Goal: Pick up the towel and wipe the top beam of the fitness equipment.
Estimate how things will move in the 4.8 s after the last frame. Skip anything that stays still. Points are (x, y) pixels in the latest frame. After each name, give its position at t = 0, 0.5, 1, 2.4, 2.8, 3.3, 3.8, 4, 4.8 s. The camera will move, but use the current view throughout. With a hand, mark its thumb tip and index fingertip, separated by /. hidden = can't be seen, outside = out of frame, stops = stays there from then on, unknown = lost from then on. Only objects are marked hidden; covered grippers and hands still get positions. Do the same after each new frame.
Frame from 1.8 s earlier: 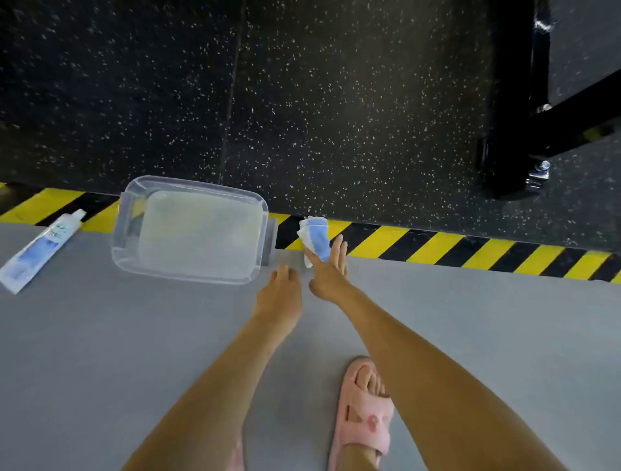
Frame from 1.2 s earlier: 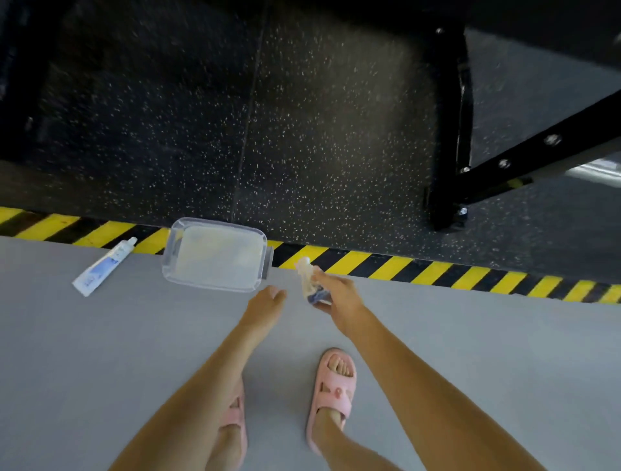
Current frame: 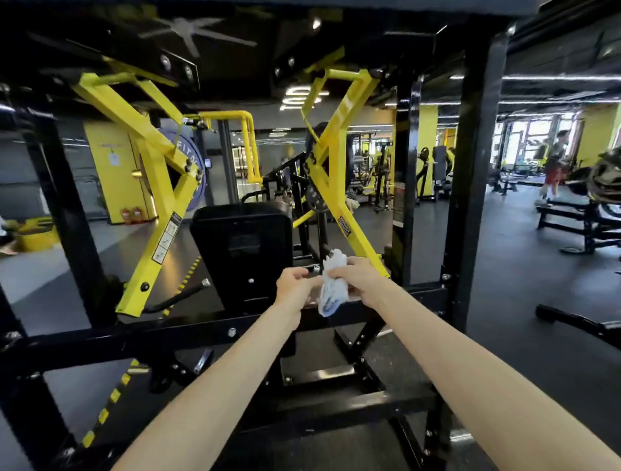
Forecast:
blue and white striped towel: (333, 283) (366, 234) (414, 137) outside outside outside outside outside outside
left hand: (322, 279)/(309, 273) (364, 227)/(363, 229) (413, 121)/(404, 131) outside (481, 5)/outside (463, 3)/outside (476, 2)/outside outside (518, 22)/outside
right hand: (327, 274)/(331, 272) (382, 214)/(381, 221) (434, 124)/(424, 113) (508, 43)/outside (508, 44)/outside (518, 43)/outside (521, 42)/outside (522, 44)/outside (552, 24)/outside

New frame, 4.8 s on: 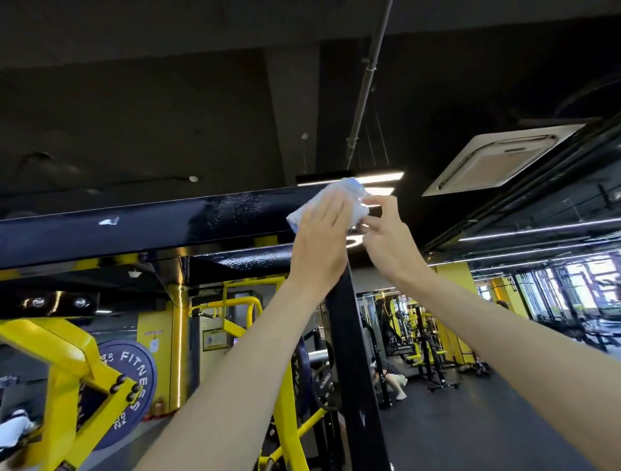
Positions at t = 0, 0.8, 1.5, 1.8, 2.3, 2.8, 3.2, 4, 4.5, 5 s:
blue and white striped towel: (332, 203) (339, 385) (310, 416) (309, 407) (308, 414) (146, 219) (219, 206) (219, 192) (356, 191) (286, 188)
left hand: (333, 234)/(348, 198) (341, 336)/(340, 337) (291, 398)/(291, 390) (275, 403)/(290, 373) (276, 380)/(295, 374) (167, 226)/(166, 226) (233, 213)/(257, 192) (234, 212)/(233, 191) (362, 212)/(368, 190) (267, 226)/(284, 185)
right hand: (367, 233)/(362, 204) (350, 354)/(346, 354) (314, 390)/(311, 380) (330, 388)/(324, 389) (322, 383)/(315, 387) (330, 282)/(315, 246) (324, 261)/(319, 207) (342, 261)/(327, 208) (356, 250)/(369, 197) (346, 256)/(358, 196)

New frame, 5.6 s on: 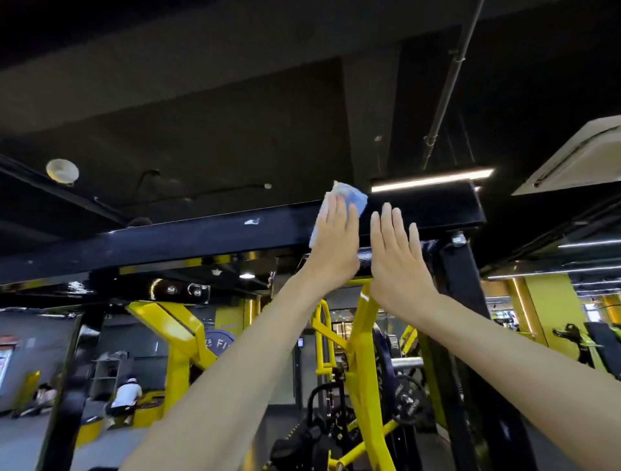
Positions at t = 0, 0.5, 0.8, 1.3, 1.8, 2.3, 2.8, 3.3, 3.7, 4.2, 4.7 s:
blue and white striped towel: (340, 207) (268, 212) (279, 216) (216, 223) (266, 225) (223, 223) (201, 230) (211, 224) (138, 236) (129, 242) (105, 246)
left hand: (338, 243)/(346, 202) (264, 242)/(272, 204) (263, 243)/(281, 212) (224, 254)/(222, 218) (259, 256)/(275, 221) (220, 254)/(224, 223) (224, 251)/(203, 219) (227, 251)/(218, 211) (158, 258)/(146, 221) (127, 268)/(140, 244) (84, 286)/(102, 246)
right hand: (382, 264)/(380, 206) (331, 271)/(325, 215) (331, 274)/(325, 222) (334, 278)/(326, 222) (336, 285)/(329, 229) (337, 289)/(330, 232) (332, 283)/(325, 223) (318, 291)/(306, 233) (235, 286)/(222, 235) (190, 296)/(180, 247) (184, 302)/(178, 253)

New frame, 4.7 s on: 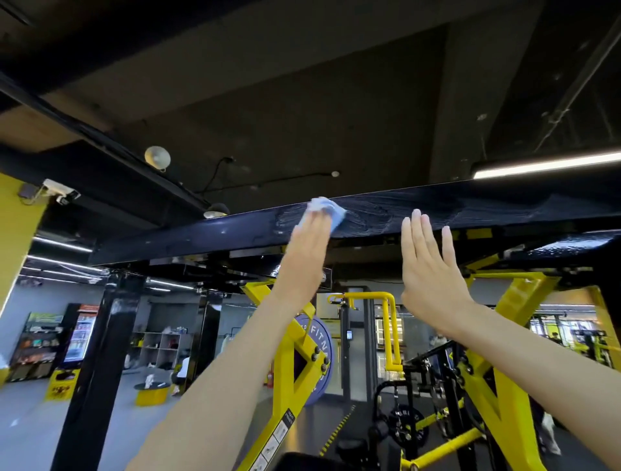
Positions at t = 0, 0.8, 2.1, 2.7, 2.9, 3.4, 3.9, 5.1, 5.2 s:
blue and white striped towel: (323, 216) (359, 234) outside outside outside (78, 352) (89, 245) (118, 248) (93, 249)
left hand: (301, 259)/(320, 215) (341, 271)/(357, 231) outside outside outside/(16, 470) (77, 344)/(90, 341) (86, 251)/(95, 238) (119, 258)/(127, 242) (99, 252)/(102, 240)
right hand: (422, 284)/(413, 226) (409, 282)/(388, 224) outside outside outside/(48, 431) (90, 364)/(100, 346) (128, 273)/(122, 241) (159, 274)/(152, 240) (168, 280)/(159, 243)

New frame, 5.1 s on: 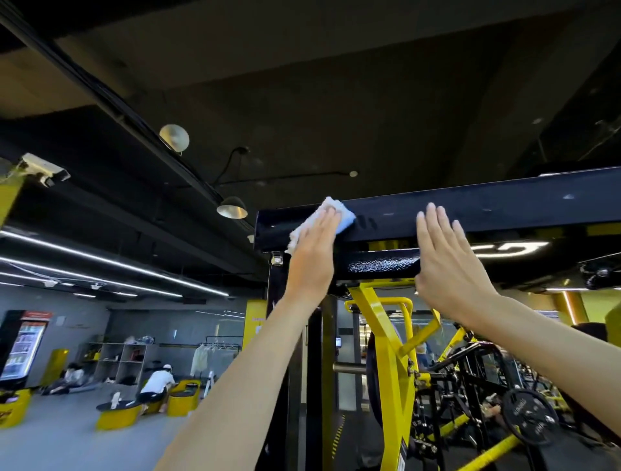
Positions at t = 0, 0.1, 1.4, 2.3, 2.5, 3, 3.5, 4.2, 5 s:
blue and white striped towel: (323, 221) (270, 223) (358, 223) (368, 204) (368, 204) (365, 207) (471, 196) (432, 209) (472, 200)
left hand: (323, 237)/(339, 213) (277, 228)/(287, 210) (371, 245)/(360, 213) (392, 220)/(376, 198) (382, 223)/(373, 204) (395, 216)/(369, 196) (506, 269)/(472, 186) (478, 253)/(427, 195) (469, 237)/(473, 184)
right hand: (424, 261)/(423, 206) (430, 270)/(425, 213) (433, 291)/(424, 223) (469, 273)/(457, 210) (470, 277)/(455, 210) (533, 271)/(533, 197) (546, 275)/(545, 200) outside outside

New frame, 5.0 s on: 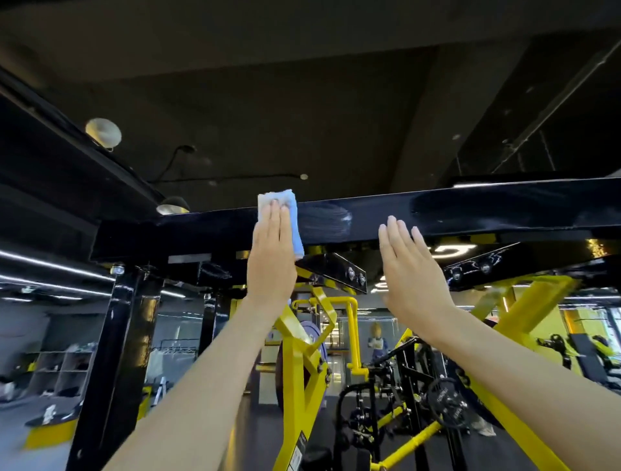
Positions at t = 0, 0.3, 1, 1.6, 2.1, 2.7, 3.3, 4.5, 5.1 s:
blue and white striped towel: (279, 218) (335, 217) (401, 206) (389, 215) (518, 361) outside outside outside outside
left hand: (283, 251)/(275, 205) (321, 246)/(330, 202) (404, 244)/(404, 190) (384, 249)/(387, 199) (507, 334)/(506, 342) (445, 440)/(452, 459) outside outside outside
right hand: (386, 270)/(385, 217) (386, 273)/(384, 216) (483, 277)/(475, 210) (524, 275)/(518, 212) (560, 329)/(533, 305) outside/(475, 461) outside outside outside

